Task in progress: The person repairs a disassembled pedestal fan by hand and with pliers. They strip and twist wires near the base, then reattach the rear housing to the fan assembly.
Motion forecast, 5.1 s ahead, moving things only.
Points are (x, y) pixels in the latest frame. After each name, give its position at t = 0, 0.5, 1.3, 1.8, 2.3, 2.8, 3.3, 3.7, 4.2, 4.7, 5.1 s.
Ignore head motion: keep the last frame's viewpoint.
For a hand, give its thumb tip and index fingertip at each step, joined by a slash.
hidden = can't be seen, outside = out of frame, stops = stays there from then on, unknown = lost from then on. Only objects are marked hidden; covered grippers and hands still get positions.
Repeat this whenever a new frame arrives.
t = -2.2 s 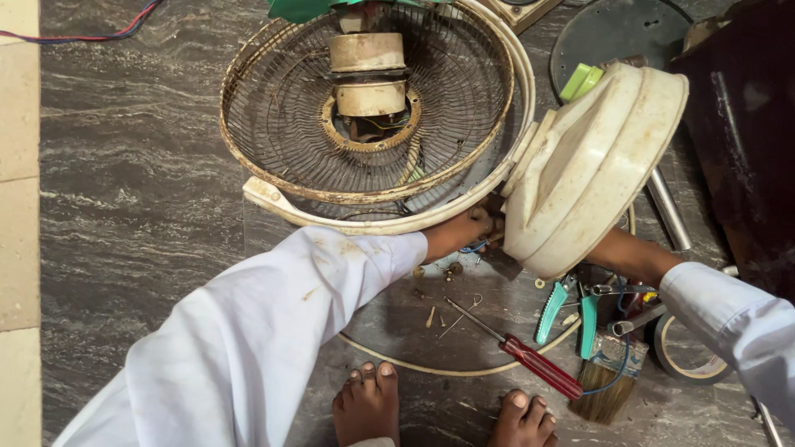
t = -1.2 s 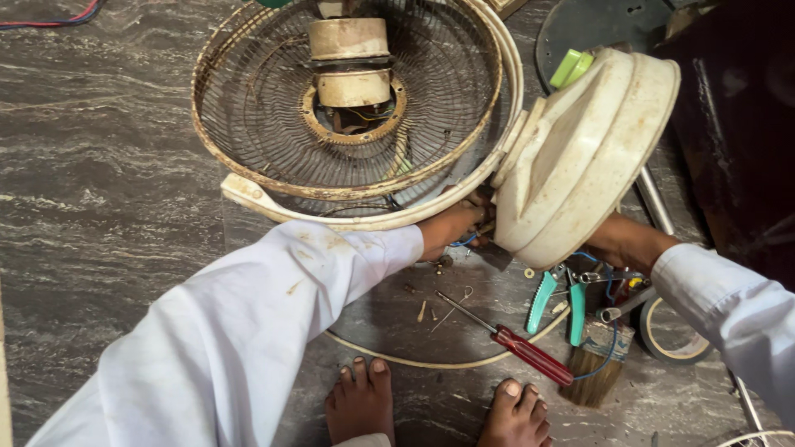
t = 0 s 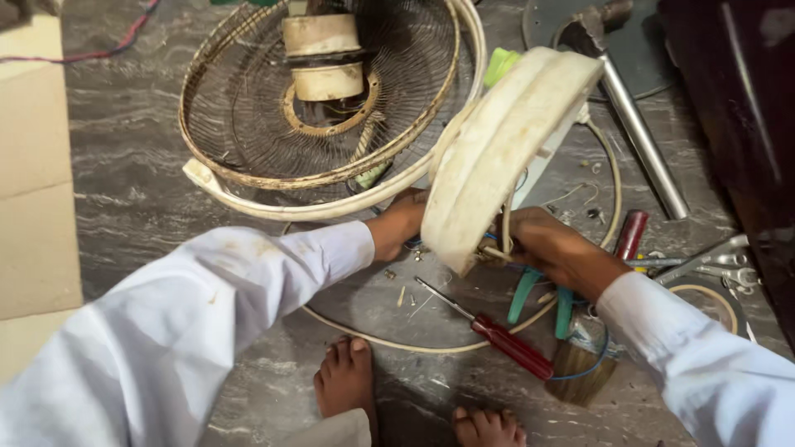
cream plastic fan base housing: (503, 155) (489, 153) (500, 146) (512, 142) (507, 143) (502, 140) (497, 138) stops
thin blue wire: (605, 341) (599, 343) (584, 384) (603, 391) (584, 410) (582, 400) (592, 393) (590, 396) (565, 400) (573, 419) (517, 260)
left hand: (446, 203)/(455, 203) (443, 195)/(451, 204) (446, 219)/(451, 208) (458, 222)/(469, 206) (454, 222)/(458, 208) (462, 220)/(470, 196) (439, 220)/(442, 196) (449, 220)/(451, 196) (450, 208)/(460, 196) (432, 221)/(450, 209) (449, 211)/(449, 191)
right hand: (491, 227)/(476, 236) (474, 237)/(478, 236) (482, 225)/(480, 217) (525, 230)/(527, 244) (512, 226)/(509, 234) (509, 230)/(499, 211) (518, 224)/(520, 222) (519, 210)/(514, 202) (479, 223)/(485, 212) (480, 221)/(473, 214) (494, 222)/(482, 215)

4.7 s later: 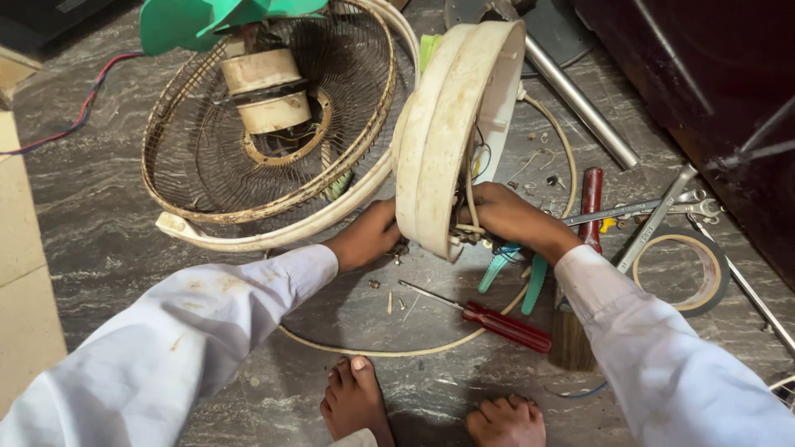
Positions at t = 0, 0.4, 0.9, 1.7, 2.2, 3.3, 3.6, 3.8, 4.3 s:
thin blue wire: (591, 390) (501, 246) (499, 253) hidden hidden hidden (542, 343) (544, 349) (559, 342)
left hand: (412, 227)/(426, 212) (427, 214)/(424, 196) (434, 216)/(435, 193) (432, 212)/(426, 185) (433, 211)/(425, 189) (444, 216)/(448, 191) (434, 220)/(439, 198) (431, 230)/(436, 207) (426, 303)/(434, 284)
right hand: (457, 217)/(450, 211) (471, 214)/(458, 210) (478, 211)/(461, 209) (472, 211)/(457, 209) (475, 212)/(458, 208) (480, 207)/(468, 204) (487, 212)/(479, 208) (488, 222)/(486, 213) (507, 204)/(501, 211)

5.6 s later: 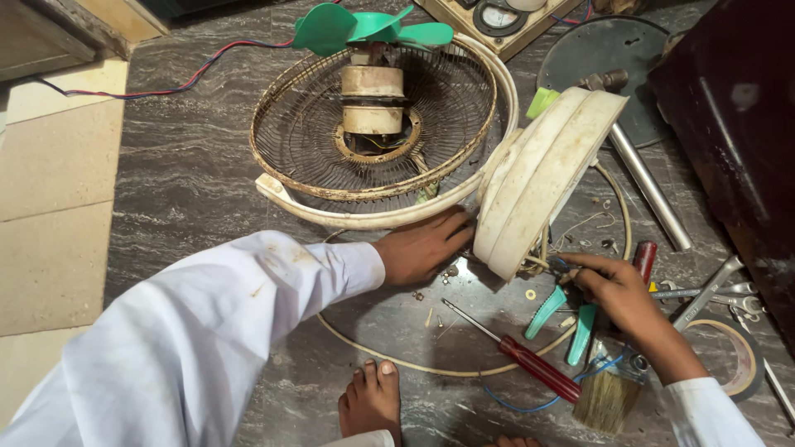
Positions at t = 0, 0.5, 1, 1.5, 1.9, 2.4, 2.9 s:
cream plastic fan base housing: (544, 178) (544, 179) (546, 179) (543, 178) (536, 176) (520, 177) (511, 176)
thin blue wire: (569, 387) (572, 395) (571, 403) (561, 404) (548, 399) (562, 402) (560, 398)
left hand: (439, 264)/(474, 226) (455, 246)/(461, 240) (469, 260)/(486, 244) (470, 244)/(469, 242) (479, 243)/(487, 225) (469, 243)/(473, 226) (468, 243)/(472, 229)
right hand: (579, 277)/(561, 258) (562, 276)/(554, 259) (550, 277)/(546, 264) (537, 276)/(538, 257) (541, 272)/(538, 256) (542, 274)/(542, 241) (513, 262)/(506, 244)

